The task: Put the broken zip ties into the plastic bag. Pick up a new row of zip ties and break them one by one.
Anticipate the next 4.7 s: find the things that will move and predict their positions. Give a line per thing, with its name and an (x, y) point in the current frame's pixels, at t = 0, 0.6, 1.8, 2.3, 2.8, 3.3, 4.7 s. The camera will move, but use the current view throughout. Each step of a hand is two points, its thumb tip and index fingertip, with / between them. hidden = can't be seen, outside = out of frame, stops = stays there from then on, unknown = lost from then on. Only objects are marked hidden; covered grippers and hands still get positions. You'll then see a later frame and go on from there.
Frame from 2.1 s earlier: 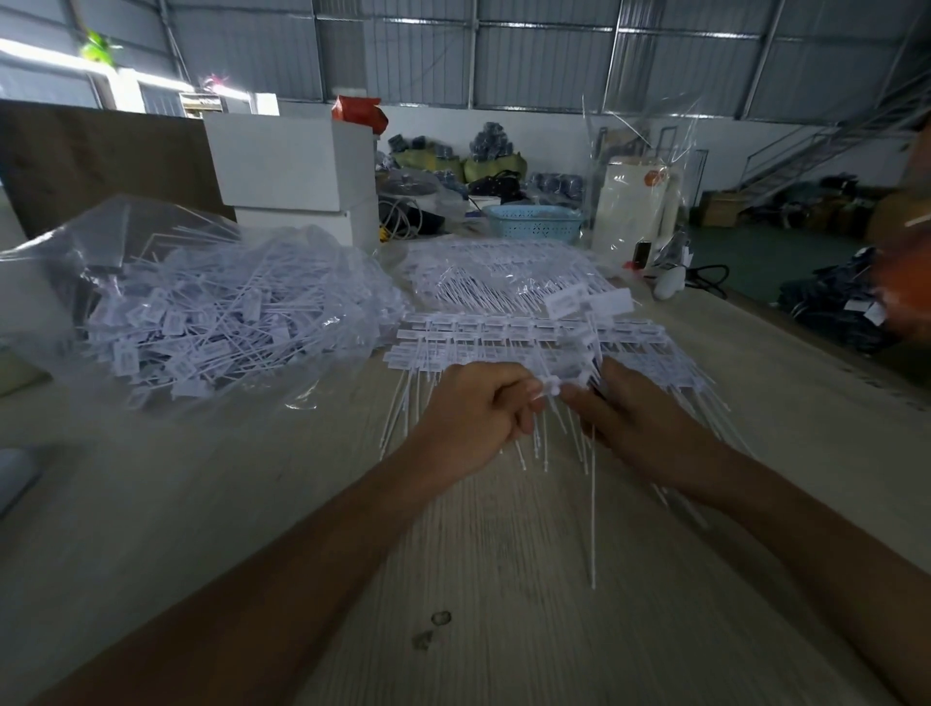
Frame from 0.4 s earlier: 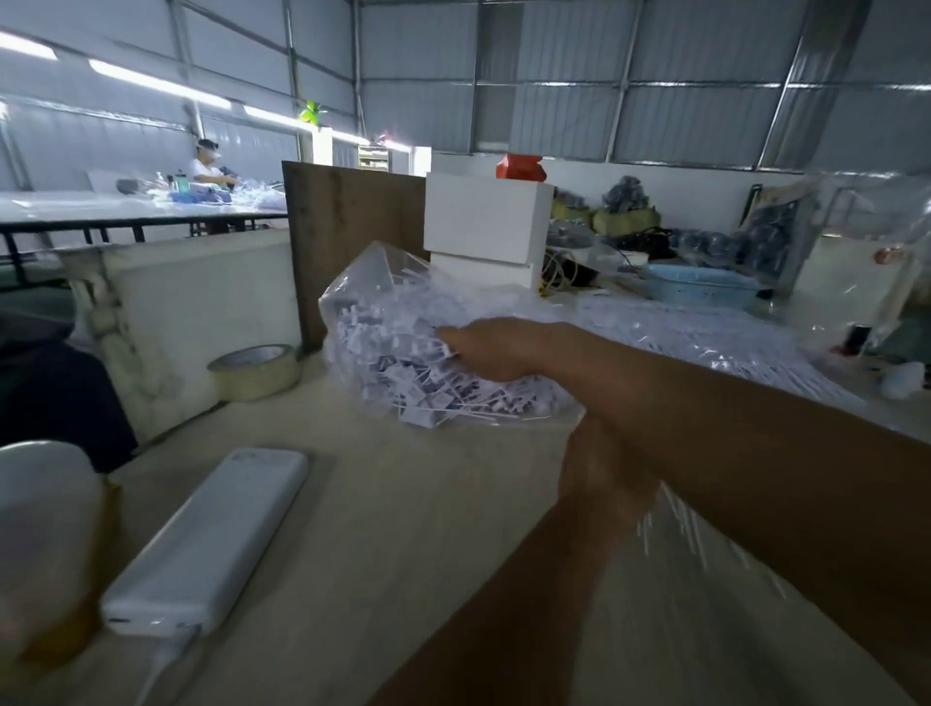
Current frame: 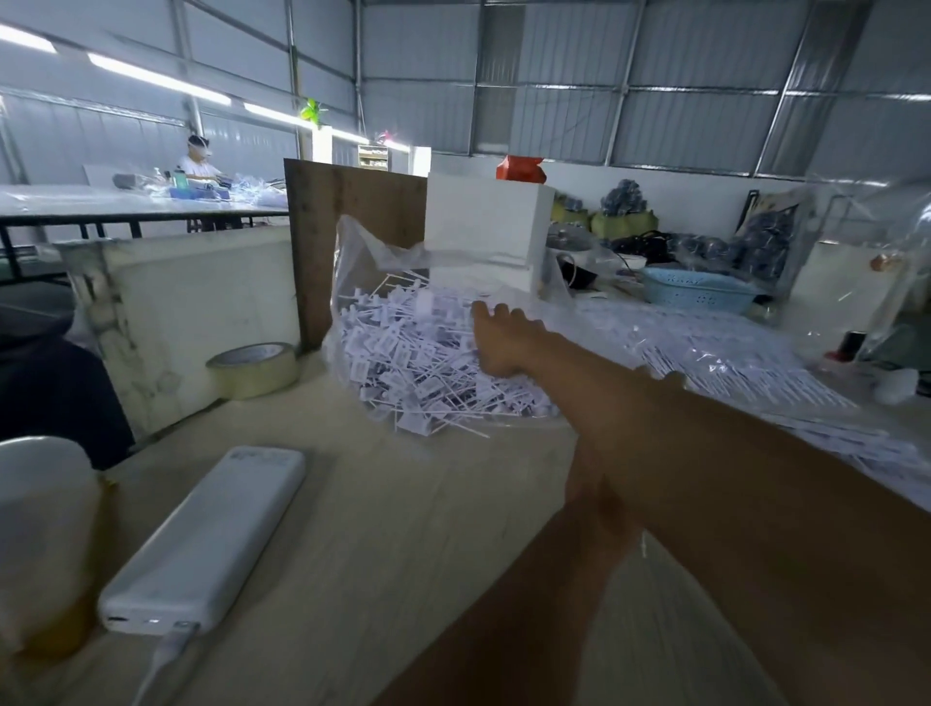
row of white zip ties: hidden (752, 421) (774, 354) (794, 273) (842, 436) (876, 511) (884, 578)
right hand: (488, 356)/(482, 307) (722, 361)/(702, 357) (869, 342)/(849, 336) outside/(928, 233) outside/(922, 406) outside/(928, 500) (801, 505)/(788, 502)

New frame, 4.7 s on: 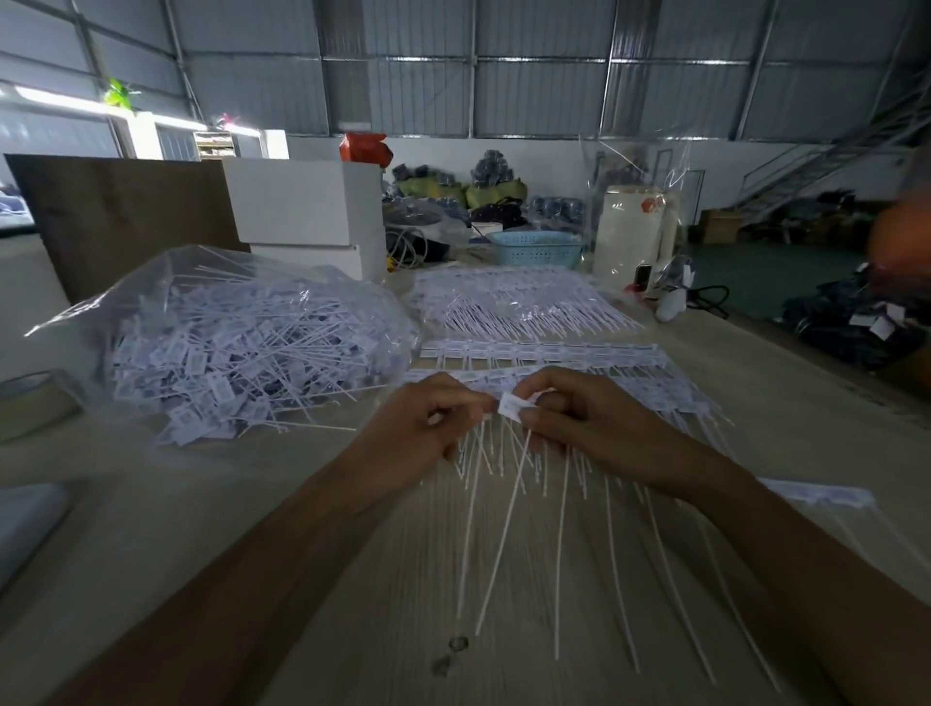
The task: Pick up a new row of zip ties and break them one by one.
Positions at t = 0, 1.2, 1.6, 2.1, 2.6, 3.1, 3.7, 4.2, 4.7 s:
row of white zip ties: (582, 451) (579, 464) (561, 447) (509, 443) (506, 437) (487, 453) (481, 443) (491, 428) (486, 437)
left hand: (474, 409)/(500, 401) (467, 418)/(475, 433) (454, 434)/(462, 429) (462, 393)/(483, 409) (472, 387)/(470, 409) (451, 407)/(445, 435) (465, 392)/(477, 412) (490, 370)/(512, 416) (486, 370)/(475, 423)
right hand: (520, 411)/(513, 411) (496, 433)/(490, 433) (496, 441)/(491, 440) (480, 422)/(504, 403) (494, 420)/(501, 441) (475, 436)/(481, 441) (473, 440)/(480, 414) (478, 421)/(481, 400) (494, 428)/(493, 438)

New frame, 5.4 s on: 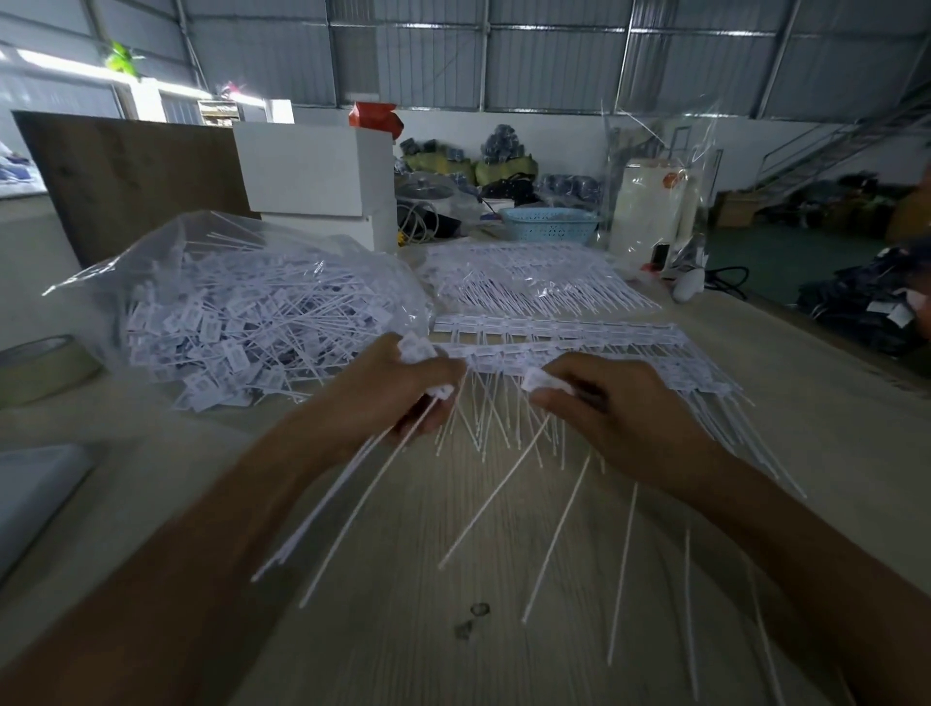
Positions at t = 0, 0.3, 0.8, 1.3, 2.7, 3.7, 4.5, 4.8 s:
row of white zip ties: (531, 405) (503, 408) (499, 414) (461, 398) (493, 422) (495, 419) (437, 409) (496, 413)
left hand: (464, 361)/(451, 402) (537, 363)/(510, 410) (514, 363)/(493, 400) (482, 354)/(469, 393) (527, 361)/(500, 418) (526, 367)/(511, 400) (490, 383)/(477, 394) (554, 394)/(535, 404)
right hand: (537, 386)/(538, 394) (499, 424)/(525, 387) (509, 410)/(517, 432) (545, 389)/(550, 411) (522, 415)/(525, 437) (524, 422)/(539, 440) (566, 389)/(570, 396) (509, 425)/(538, 376)

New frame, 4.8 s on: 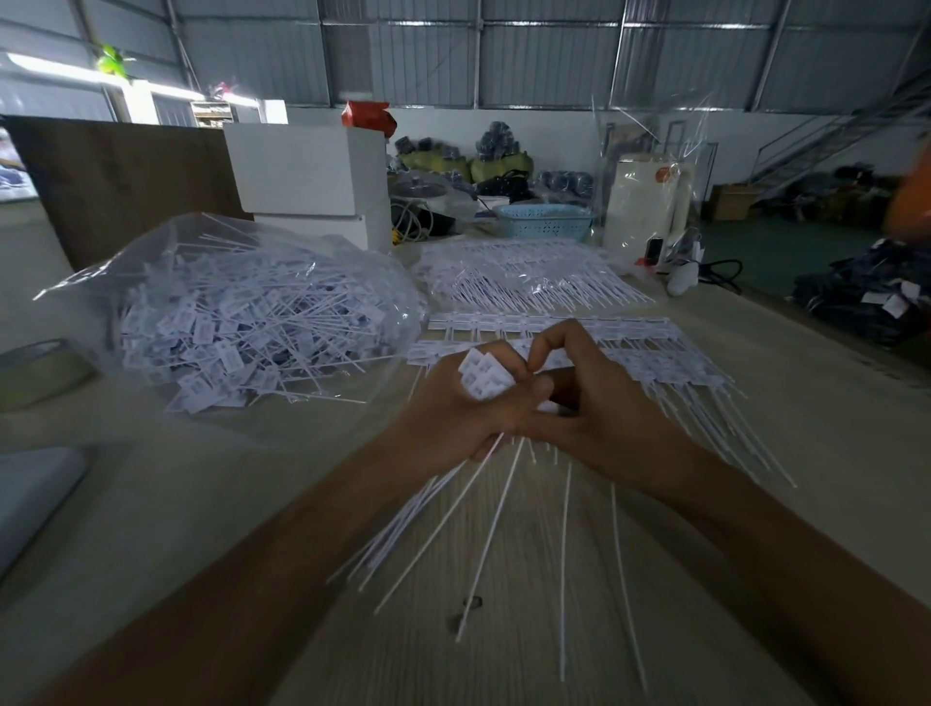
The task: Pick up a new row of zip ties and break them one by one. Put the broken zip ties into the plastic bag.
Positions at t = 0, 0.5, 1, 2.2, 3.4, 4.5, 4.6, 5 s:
row of white zip ties: (487, 408) (469, 404) (454, 402) (445, 381) (300, 368) (268, 254) hidden hidden
clear plastic bag of zip ties: (255, 316) (255, 316) (255, 316) (255, 316) (237, 299) (254, 293) (253, 292) (242, 314)
left hand: (544, 388)/(525, 399) (501, 364)/(490, 396) (498, 352)/(489, 376) (489, 327)/(483, 351) (268, 325)/(257, 323) (312, 236)/(258, 223) (313, 243)/(264, 214) (386, 261)/(373, 280)
right hand: (500, 419)/(528, 370) (523, 400)/(520, 402) (556, 373)/(542, 377) (604, 300)/(583, 303) (335, 268)/(302, 242) (275, 164)/(278, 156) (295, 170)/(297, 148) (593, 363)/(585, 344)

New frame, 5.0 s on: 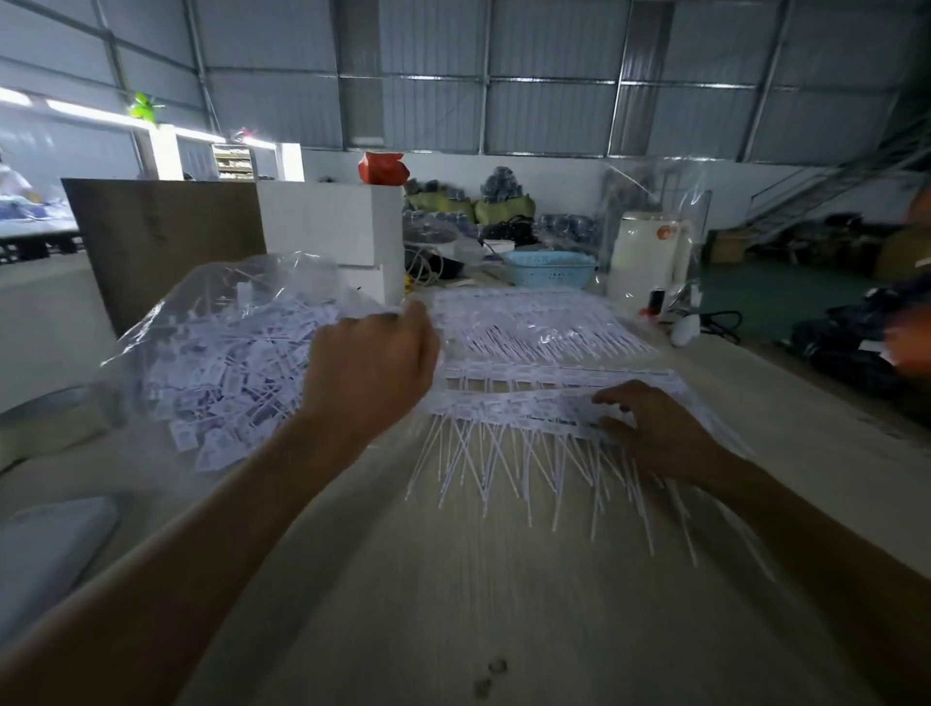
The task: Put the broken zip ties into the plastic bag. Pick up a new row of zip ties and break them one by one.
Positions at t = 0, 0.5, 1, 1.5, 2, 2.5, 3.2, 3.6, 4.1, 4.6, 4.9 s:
row of white zip ties: (545, 405) (581, 397) (620, 286) (491, 373) (522, 389) (532, 451) (483, 482) (481, 490) (506, 477) (506, 482) (513, 471)
left hand: (413, 327)/(400, 344) (500, 401)/(507, 392) (571, 274)/(583, 249) (425, 378)/(441, 347) (400, 399)/(427, 373) (423, 412)/(451, 398) (606, 455)/(619, 456) (643, 469)/(639, 460) (610, 464)/(607, 455) (621, 459)/(627, 464) (628, 463)/(617, 435)
right hand: (603, 420)/(595, 400) (683, 403)/(672, 395) (770, 327)/(750, 320) (644, 401)/(629, 382) (661, 363)/(635, 353) (668, 433)/(656, 433) (661, 432)/(655, 436) (690, 407)/(669, 400) (649, 435)/(640, 453) (672, 415)/(664, 421) (635, 424)/(620, 443)

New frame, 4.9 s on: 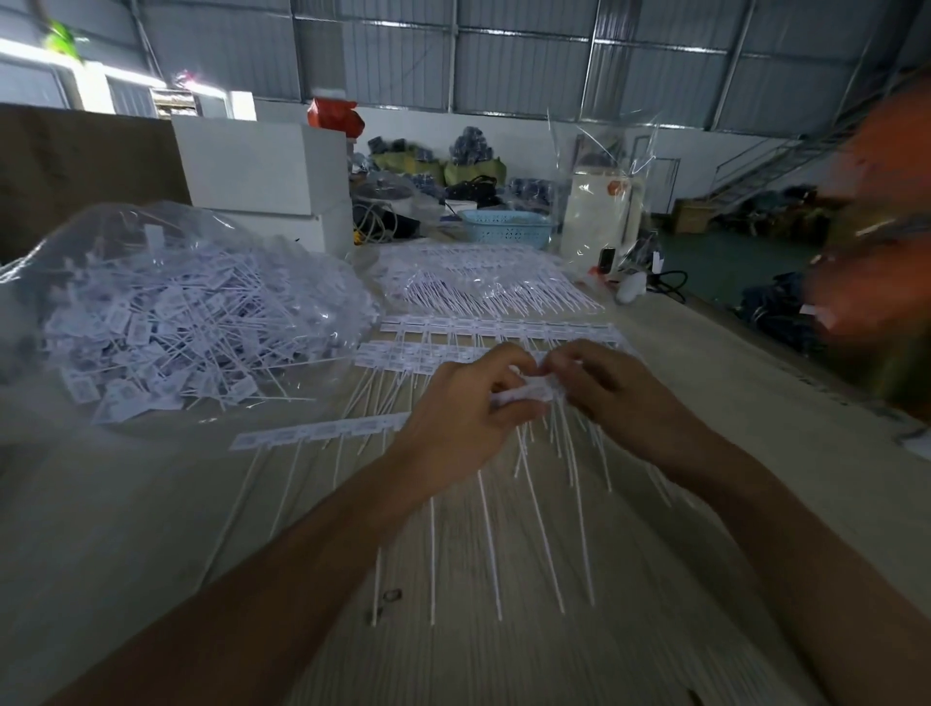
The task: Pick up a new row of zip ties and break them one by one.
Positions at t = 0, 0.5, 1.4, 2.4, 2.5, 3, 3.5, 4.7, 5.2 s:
row of white zip ties: (444, 416) (448, 413) (453, 411) (475, 411) (479, 409) (485, 403) (489, 402) (495, 390) (497, 393)
left hand: (542, 399)/(534, 372) (521, 395)/(518, 382) (538, 402)/(521, 372) (522, 405)/(524, 389) (526, 408)/(525, 386) (537, 399)/(513, 382) (530, 396)/(520, 381) (503, 381)/(510, 355) (516, 376)/(522, 370)
right hand: (551, 360)/(538, 381) (547, 367)/(539, 384) (536, 364)/(526, 384) (555, 372)/(550, 385) (545, 372)/(530, 381) (528, 384)/(518, 389) (524, 383)/(527, 413) (542, 362)/(548, 400) (575, 344)/(560, 349)

